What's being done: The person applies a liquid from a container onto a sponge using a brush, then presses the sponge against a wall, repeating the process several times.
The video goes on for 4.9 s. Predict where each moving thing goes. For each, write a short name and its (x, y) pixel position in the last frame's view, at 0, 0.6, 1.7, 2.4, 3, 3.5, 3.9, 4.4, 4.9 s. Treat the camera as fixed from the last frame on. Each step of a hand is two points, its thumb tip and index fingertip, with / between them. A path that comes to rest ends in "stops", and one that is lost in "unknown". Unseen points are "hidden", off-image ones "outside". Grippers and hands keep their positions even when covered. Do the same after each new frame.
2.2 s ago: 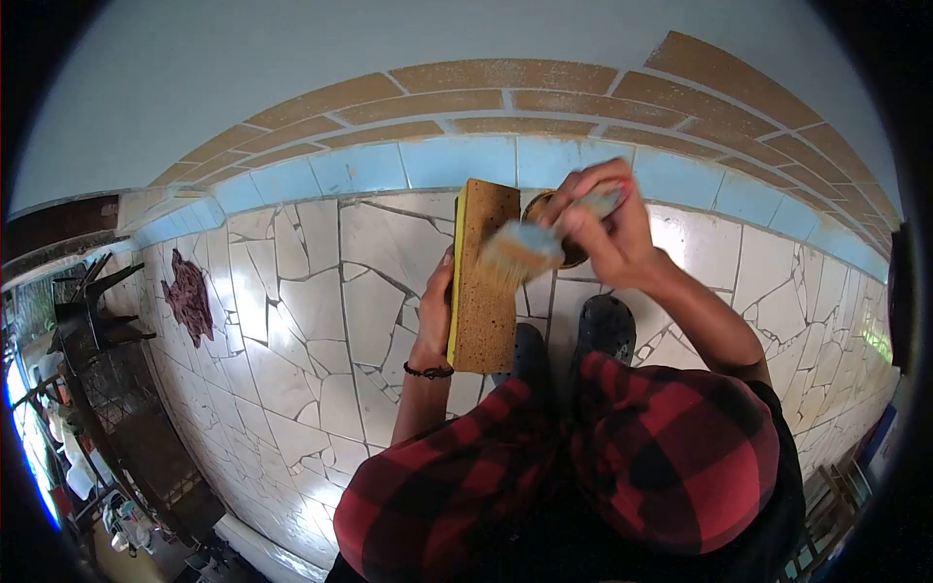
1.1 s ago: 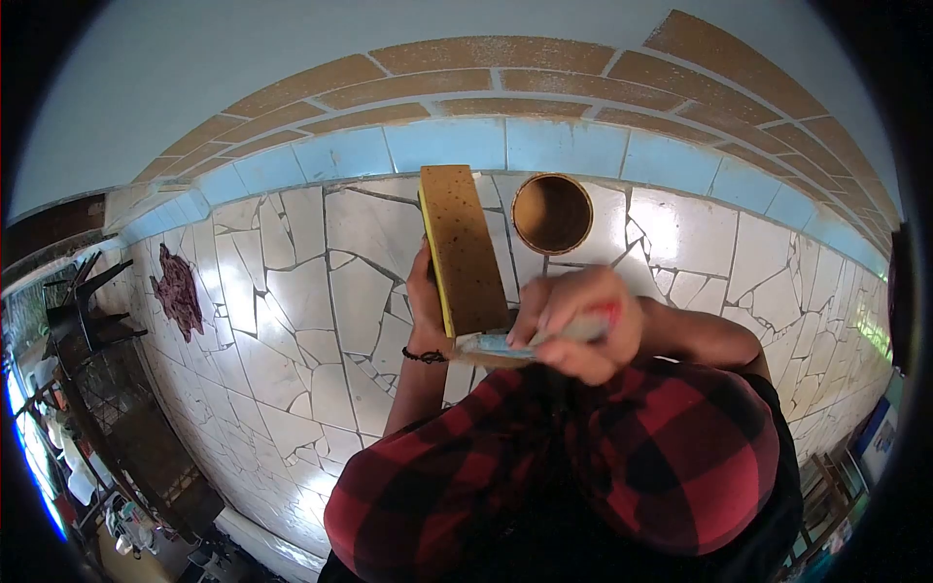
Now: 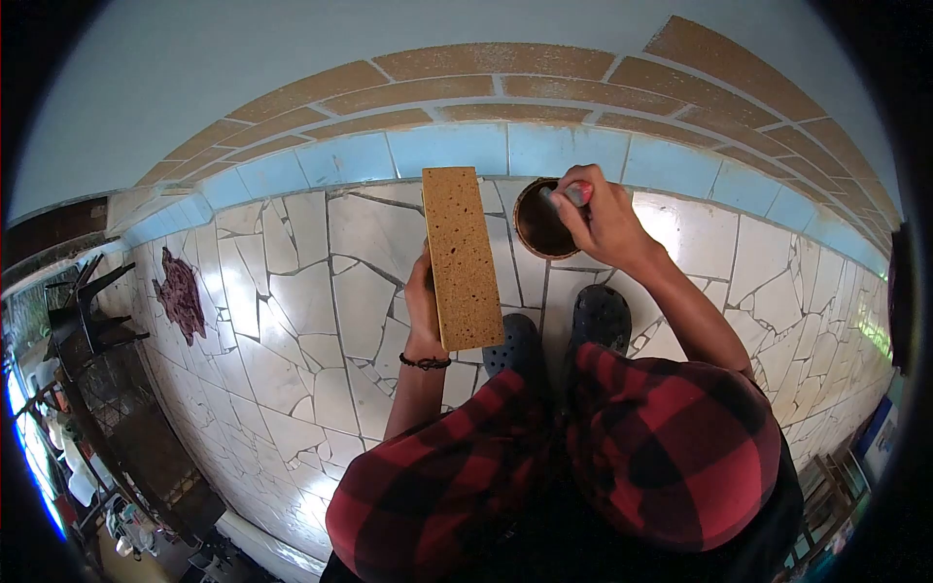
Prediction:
yellow sponge with black backing: (461, 258) (459, 258) (496, 238) (503, 239) (502, 243) (503, 255) (492, 262) (493, 258) (427, 255)
paintbrush with red-tipped handle: (558, 200) (563, 205) (567, 253) (558, 247) (548, 260) (557, 281) (574, 204) (567, 174) (571, 265)
left hand: (418, 257)/(448, 237) (427, 253)/(448, 234) (464, 225)/(497, 212) (479, 230)/(505, 211) (477, 230)/(506, 216) (472, 234)/(507, 222) (454, 241)/(482, 222) (451, 239)/(482, 225) (389, 259)/(408, 228)
right hand: (557, 200)/(567, 181) (558, 208)/(566, 190) (605, 186)/(599, 176) (585, 197)/(588, 170) (564, 234)/(577, 196) (580, 246)/(587, 207) (592, 214)/(599, 181) (594, 143)/(606, 118) (610, 216)/(617, 205)

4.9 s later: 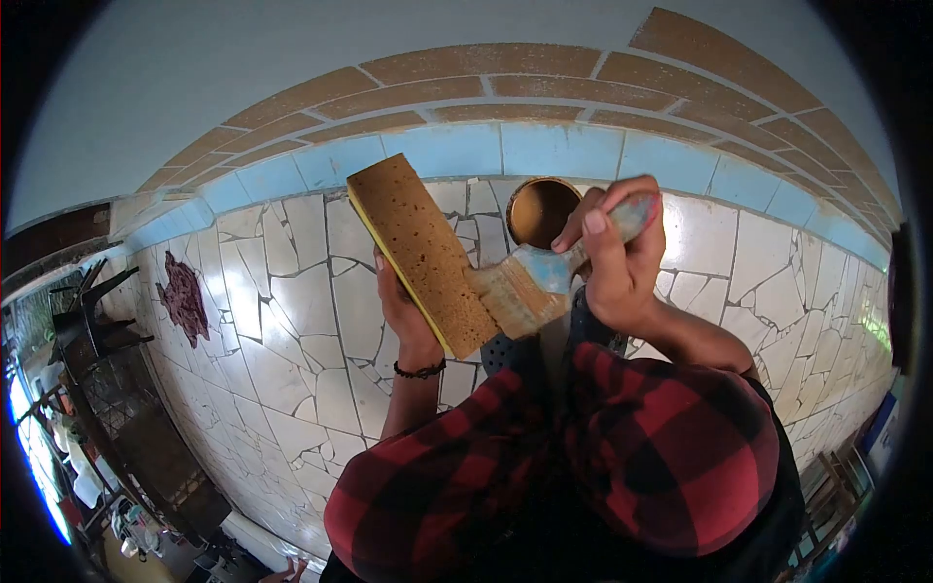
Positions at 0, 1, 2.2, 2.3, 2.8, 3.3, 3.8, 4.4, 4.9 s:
yellow sponge with black backing: (420, 257) (468, 269) (517, 165) (532, 135) (528, 99) (548, 80) (518, 75) (529, 58) (531, 50)
paintbrush with red-tipped handle: (555, 264) (535, 128) (623, 208) stops
left hand: (382, 261)/(401, 230) (425, 251)/(455, 228) (481, 263)/(557, 184) (505, 223)/(598, 176) (555, 184)/(622, 144) (392, 201)/(429, 222) (348, 132)/(392, 137) (385, 94)/(409, 99) (391, 85)/(411, 90)
right hand: (595, 213)/(602, 203) (559, 145)/(566, 113) (697, 247)/(713, 248) (679, 249)/(691, 251) (664, 131)/(678, 172) (647, 111)/(666, 157) (604, 109)/(651, 178) (617, 84)/(660, 151) (622, 74)/(658, 143)

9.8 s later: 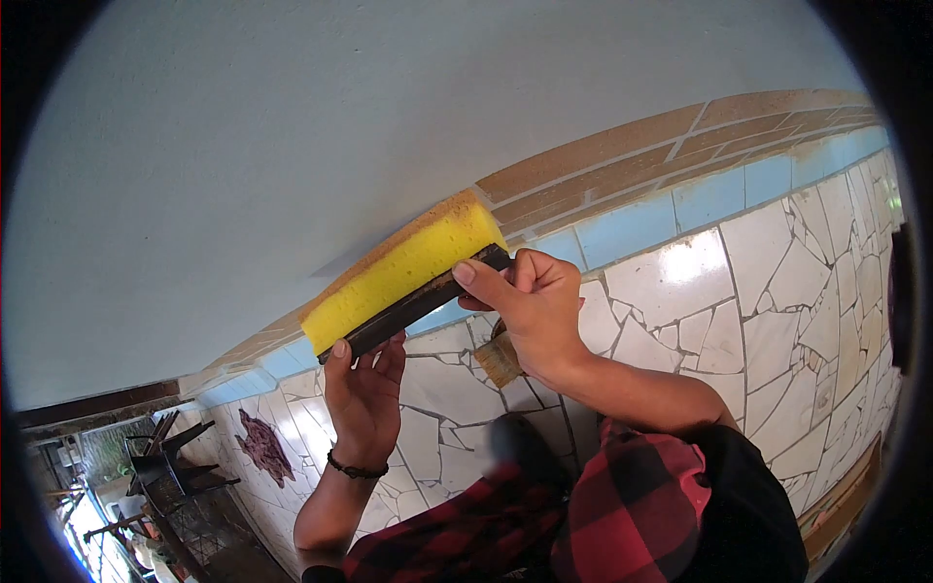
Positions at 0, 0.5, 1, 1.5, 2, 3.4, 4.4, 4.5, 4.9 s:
yellow sponge with black backing: (405, 275) (405, 275) (404, 275) (403, 272) (400, 271) (385, 278) stops

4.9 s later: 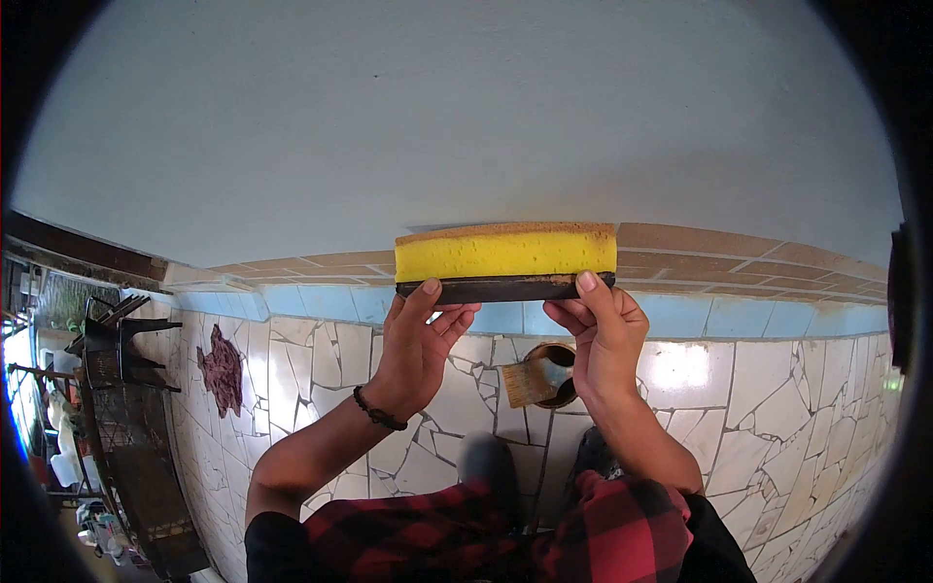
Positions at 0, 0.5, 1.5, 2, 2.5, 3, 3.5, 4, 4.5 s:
left hand: (429, 281)/(440, 279) (426, 280)/(440, 277) (417, 276)/(432, 283) (418, 285)/(420, 293) (428, 283)/(450, 294) (497, 295)/(493, 303) (528, 298)/(495, 315) (549, 295)/(499, 306) (547, 291)/(491, 310)
right hand: (586, 275)/(610, 318) (584, 276)/(608, 319) (583, 278)/(607, 321) (581, 280)/(609, 324) (585, 280)/(608, 319) (589, 276)/(597, 304) (584, 270)/(599, 303) (590, 273)/(601, 303) (557, 512)/(559, 500)

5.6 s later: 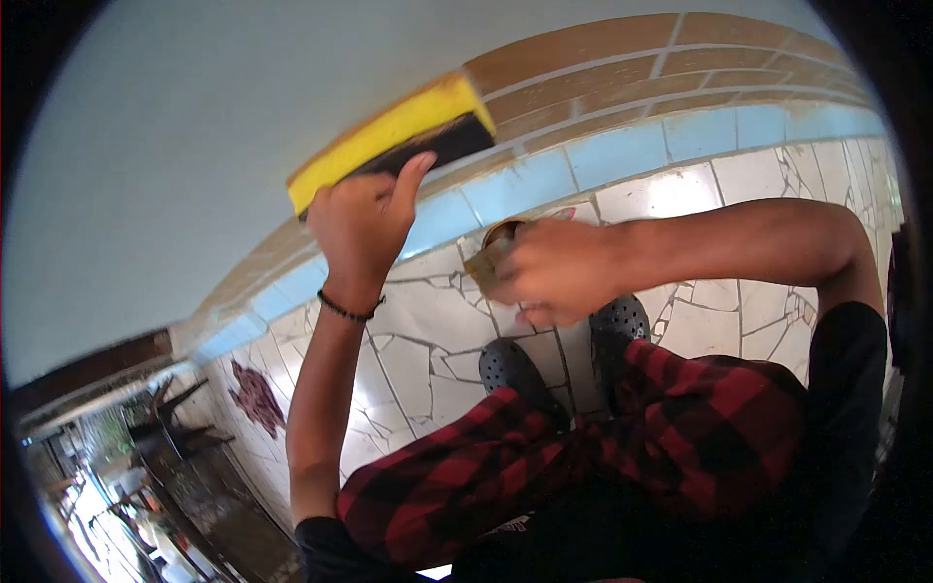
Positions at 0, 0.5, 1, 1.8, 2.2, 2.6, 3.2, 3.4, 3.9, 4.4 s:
yellow sponge with black backing: (391, 146) (367, 166) (353, 168) (370, 158) (379, 148) (384, 145) (384, 144) (381, 145) (373, 139) (374, 152)
left hand: (424, 162)/(393, 198) (421, 164)/(400, 193) (397, 188)/(386, 203) (402, 177)/(391, 202) (411, 173)/(398, 197) (413, 172)/(401, 197) (412, 170)/(400, 196) (410, 165)/(398, 193) (397, 163)/(382, 190) (381, 192)/(371, 224)
right hand: (534, 311)/(526, 291) (465, 211)/(420, 183) (448, 201)/(410, 170) (462, 173)/(446, 165) (480, 169)/(466, 158) (480, 167)/(477, 155) (476, 161)/(472, 148) (473, 156)/(470, 147) (452, 142)/(446, 132) (440, 172)/(450, 152)

